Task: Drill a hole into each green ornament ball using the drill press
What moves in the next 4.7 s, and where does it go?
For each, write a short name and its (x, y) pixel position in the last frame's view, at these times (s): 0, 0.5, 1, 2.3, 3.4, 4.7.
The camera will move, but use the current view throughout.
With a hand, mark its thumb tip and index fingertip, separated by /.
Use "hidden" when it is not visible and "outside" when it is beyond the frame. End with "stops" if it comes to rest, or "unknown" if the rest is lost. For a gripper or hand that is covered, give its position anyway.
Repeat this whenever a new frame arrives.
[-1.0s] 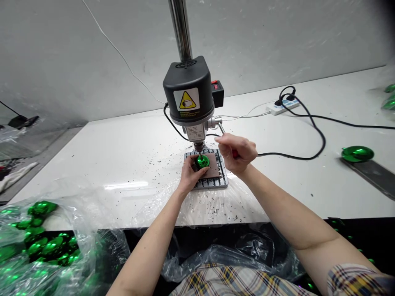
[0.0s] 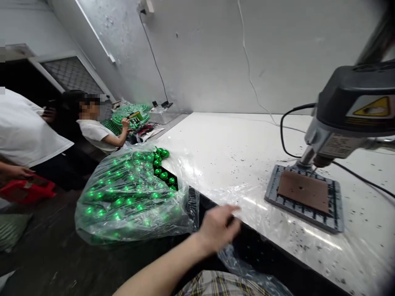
shiny green ornament ball: hidden hidden (207, 151) (295, 171) (305, 178) (293, 240)
left hand: (233, 218)/(235, 206) (175, 166)/(173, 164) (203, 143)/(207, 145) (303, 172)/(292, 165) (313, 186)/(300, 169) (306, 254)/(298, 228)

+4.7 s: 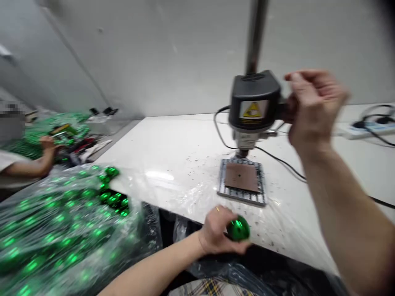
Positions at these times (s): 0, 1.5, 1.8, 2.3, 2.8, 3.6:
drill press lever with red handle: (305, 97) (311, 102) (309, 98) (311, 95) (310, 95) (312, 138)
shiny green ornament ball: hidden (139, 167) (207, 165) (236, 166) (241, 169) (241, 169)
left hand: (248, 238)/(240, 216) (137, 160)/(144, 164) (207, 163)/(203, 160) (239, 168)/(229, 163) (245, 176)/(238, 162) (245, 176)/(238, 163)
right hand: (287, 67)/(274, 81) (286, 87)/(284, 85) (288, 75)/(281, 79) (296, 70)/(283, 79) (296, 65)/(280, 79) (290, 122)/(287, 118)

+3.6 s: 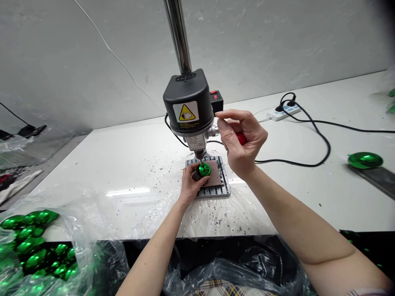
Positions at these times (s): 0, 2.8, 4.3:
drill press lever with red handle: (239, 138) (238, 103) (233, 100)
shiny green ornament ball: hidden (113, 204) (204, 170)
left hand: (209, 177)/(200, 165) (106, 199)/(114, 197) (210, 173)/(203, 164)
right hand: (220, 125)/(216, 122) (218, 91)/(211, 85) (211, 79)/(207, 85)

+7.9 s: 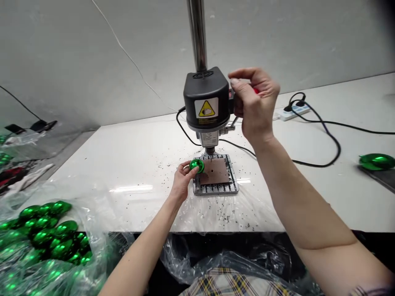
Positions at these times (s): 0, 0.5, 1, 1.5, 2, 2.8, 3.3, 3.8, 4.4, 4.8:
drill press lever with red handle: (252, 94) (250, 94) (250, 94) (256, 135) (250, 152) hidden hidden hidden (245, 91) (248, 87)
shiny green ornament ball: (197, 166) (209, 163) (213, 166) (213, 166) (213, 166) (216, 258) hidden hidden hidden hidden
shiny green ornament ball: hidden hidden hidden hidden hidden hidden (66, 232) (159, 178) (207, 165) (211, 166)
left hand: (199, 167)/(191, 163) (212, 170)/(205, 158) (216, 171)/(209, 161) (217, 172)/(209, 161) (217, 172)/(209, 161) (226, 275)/(231, 260) (78, 221)/(65, 223) (151, 172)/(156, 172) (211, 168)/(202, 162) (214, 172)/(206, 161)
right hand: (227, 81)/(226, 80) (227, 74)/(226, 78) (228, 68)/(224, 78) (237, 120)/(236, 116) (234, 150)/(234, 148) unknown

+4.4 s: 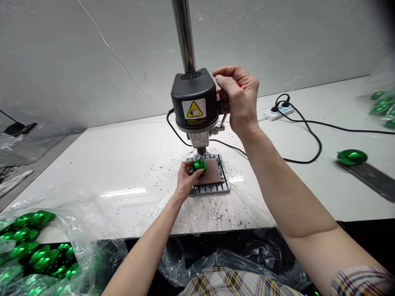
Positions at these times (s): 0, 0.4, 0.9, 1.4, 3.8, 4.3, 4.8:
drill press lever with red handle: (233, 93) (235, 89) (235, 90) (236, 89) hidden hidden (238, 101)
shiny green ornament ball: hidden hidden hidden hidden hidden (47, 259) (132, 182)
left hand: (203, 169)/(194, 163) (207, 173)/(199, 162) (203, 167)/(196, 162) (210, 174)/(202, 163) (175, 248)/(173, 233) (70, 238)/(56, 241) (123, 179)/(131, 174)

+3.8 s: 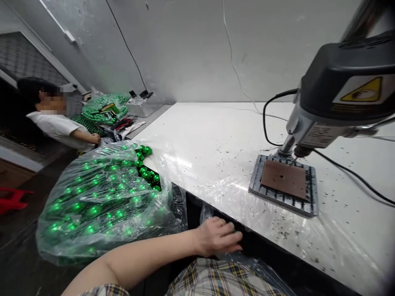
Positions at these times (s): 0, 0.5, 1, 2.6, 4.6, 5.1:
shiny green ornament ball: hidden (149, 172) (210, 148) (286, 168) hidden hidden
left hand: (226, 219)/(227, 207) (159, 167)/(153, 165) (207, 143)/(211, 142) (290, 177)/(283, 161) (151, 152)/(151, 148) (153, 149)/(147, 143)

